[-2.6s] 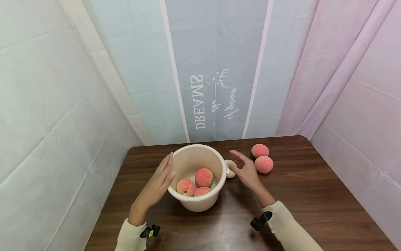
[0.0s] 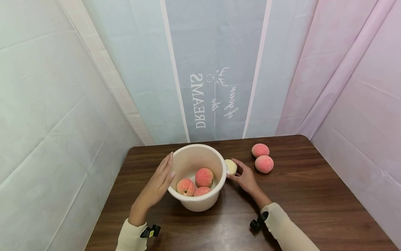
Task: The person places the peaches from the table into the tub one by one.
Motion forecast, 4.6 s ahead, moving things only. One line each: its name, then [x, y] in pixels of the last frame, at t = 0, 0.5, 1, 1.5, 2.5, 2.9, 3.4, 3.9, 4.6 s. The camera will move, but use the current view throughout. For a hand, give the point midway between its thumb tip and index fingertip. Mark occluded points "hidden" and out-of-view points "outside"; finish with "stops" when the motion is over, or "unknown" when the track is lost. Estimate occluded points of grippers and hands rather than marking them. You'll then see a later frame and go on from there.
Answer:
pale yellow and pink peach: [230, 168] [230, 168] [232, 165] [234, 161] [233, 154] [232, 150] [231, 145] [224, 145] [215, 149]
right hand: [232, 168] [233, 169] [237, 166] [240, 161] [239, 154] [239, 150] [238, 145] [231, 145] [220, 150]

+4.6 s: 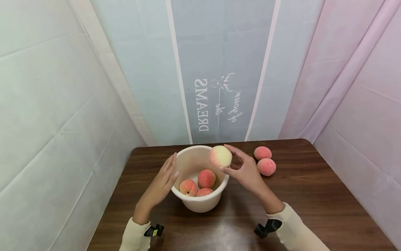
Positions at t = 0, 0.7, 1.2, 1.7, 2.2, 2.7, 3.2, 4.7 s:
pale yellow and pink peach: [221, 158] [216, 162] [215, 163] [210, 168] [210, 172] [214, 181] stops
right hand: [226, 158] [221, 163] [219, 165] [215, 170] [216, 171] [218, 170] [229, 168] [260, 166]

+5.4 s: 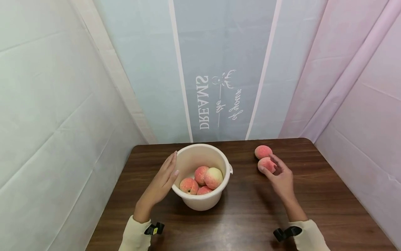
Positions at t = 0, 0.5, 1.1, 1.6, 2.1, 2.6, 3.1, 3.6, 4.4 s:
right hand: [270, 162] [274, 162] [276, 164] [277, 165] [277, 166] [278, 166] [274, 165] [271, 166] [271, 167]

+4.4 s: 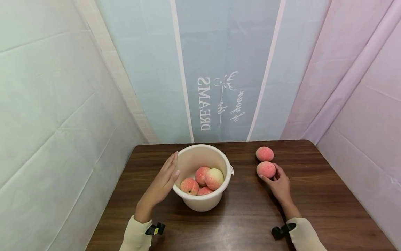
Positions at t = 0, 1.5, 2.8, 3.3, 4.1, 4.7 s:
pink peach with yellow underside: [266, 170] [262, 161] [246, 158] [236, 159] [230, 159] [224, 161]
right hand: [272, 170] [268, 161] [251, 157] [241, 160] [234, 161] [228, 162]

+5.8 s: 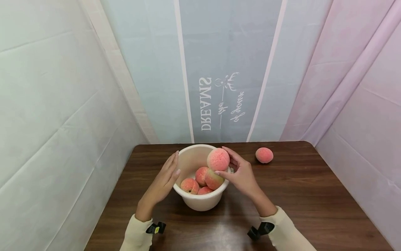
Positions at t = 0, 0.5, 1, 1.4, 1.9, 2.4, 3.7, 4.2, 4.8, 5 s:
pink peach with yellow underside: [218, 160] [215, 162] [194, 190] stops
right hand: [222, 160] [223, 159] [223, 161] [230, 161] [237, 159] [245, 158] [267, 155] [272, 155] [274, 156] [277, 156]

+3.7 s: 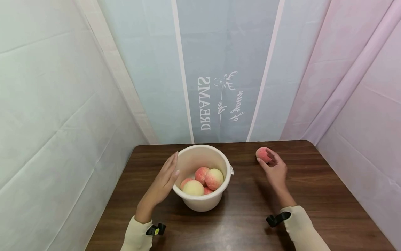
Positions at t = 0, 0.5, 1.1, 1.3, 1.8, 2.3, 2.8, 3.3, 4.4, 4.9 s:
right hand: [267, 155] [272, 155] [274, 155] [278, 155] [276, 157] [276, 157] [275, 155] [272, 154] [269, 154] [272, 156]

